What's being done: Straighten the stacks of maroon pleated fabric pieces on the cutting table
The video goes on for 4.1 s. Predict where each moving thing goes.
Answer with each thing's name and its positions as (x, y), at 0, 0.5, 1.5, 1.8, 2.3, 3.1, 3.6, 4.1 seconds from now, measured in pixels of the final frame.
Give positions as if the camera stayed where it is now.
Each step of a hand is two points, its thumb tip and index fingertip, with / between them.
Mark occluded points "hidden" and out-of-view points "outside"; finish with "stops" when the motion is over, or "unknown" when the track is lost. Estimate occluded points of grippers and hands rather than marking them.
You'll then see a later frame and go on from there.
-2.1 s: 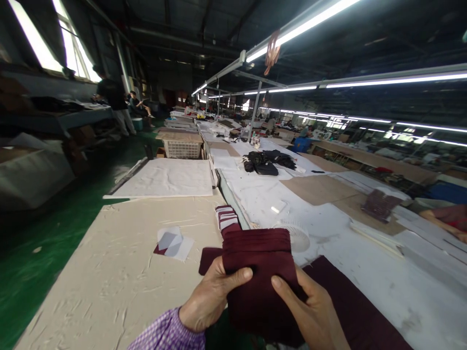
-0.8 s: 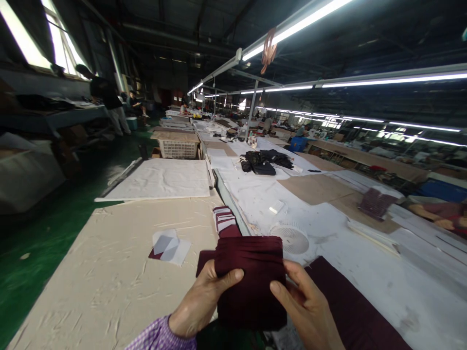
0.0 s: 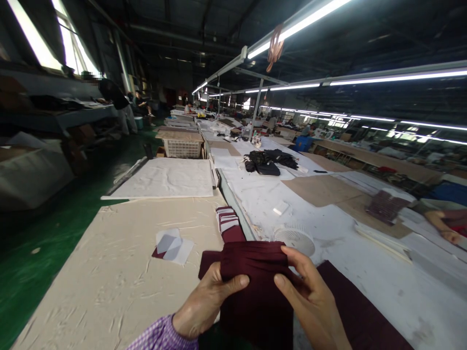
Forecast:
stack of maroon fabric pieces: (255, 290) (250, 282) (250, 291) (249, 296) (244, 292) (243, 298) (239, 296) (238, 299)
left hand: (251, 279)/(257, 262) (246, 271)/(253, 259) (245, 279)/(251, 263) (244, 286)/(252, 265) (239, 281)/(247, 265) (238, 287)/(247, 270) (235, 287)/(244, 271) (233, 288)/(242, 275)
right hand: (279, 271)/(281, 250) (270, 276)/(266, 263) (268, 274)/(269, 258) (272, 273)/(274, 256) (263, 285)/(262, 271) (268, 275)/(273, 255) (270, 280)/(266, 258) unknown

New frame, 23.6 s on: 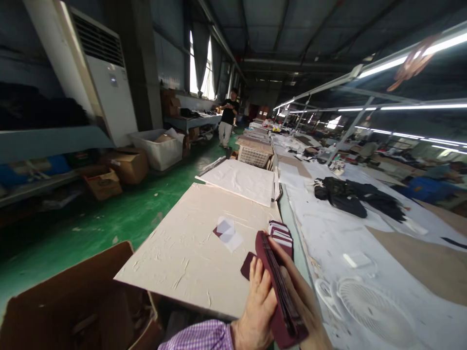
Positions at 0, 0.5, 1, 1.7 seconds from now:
stack of maroon fabric pieces: (279, 290) (266, 263) (268, 251) (266, 258)
right hand: (281, 267)/(271, 239) (271, 249)/(263, 229) (292, 241)/(298, 224) (293, 268)/(285, 258)

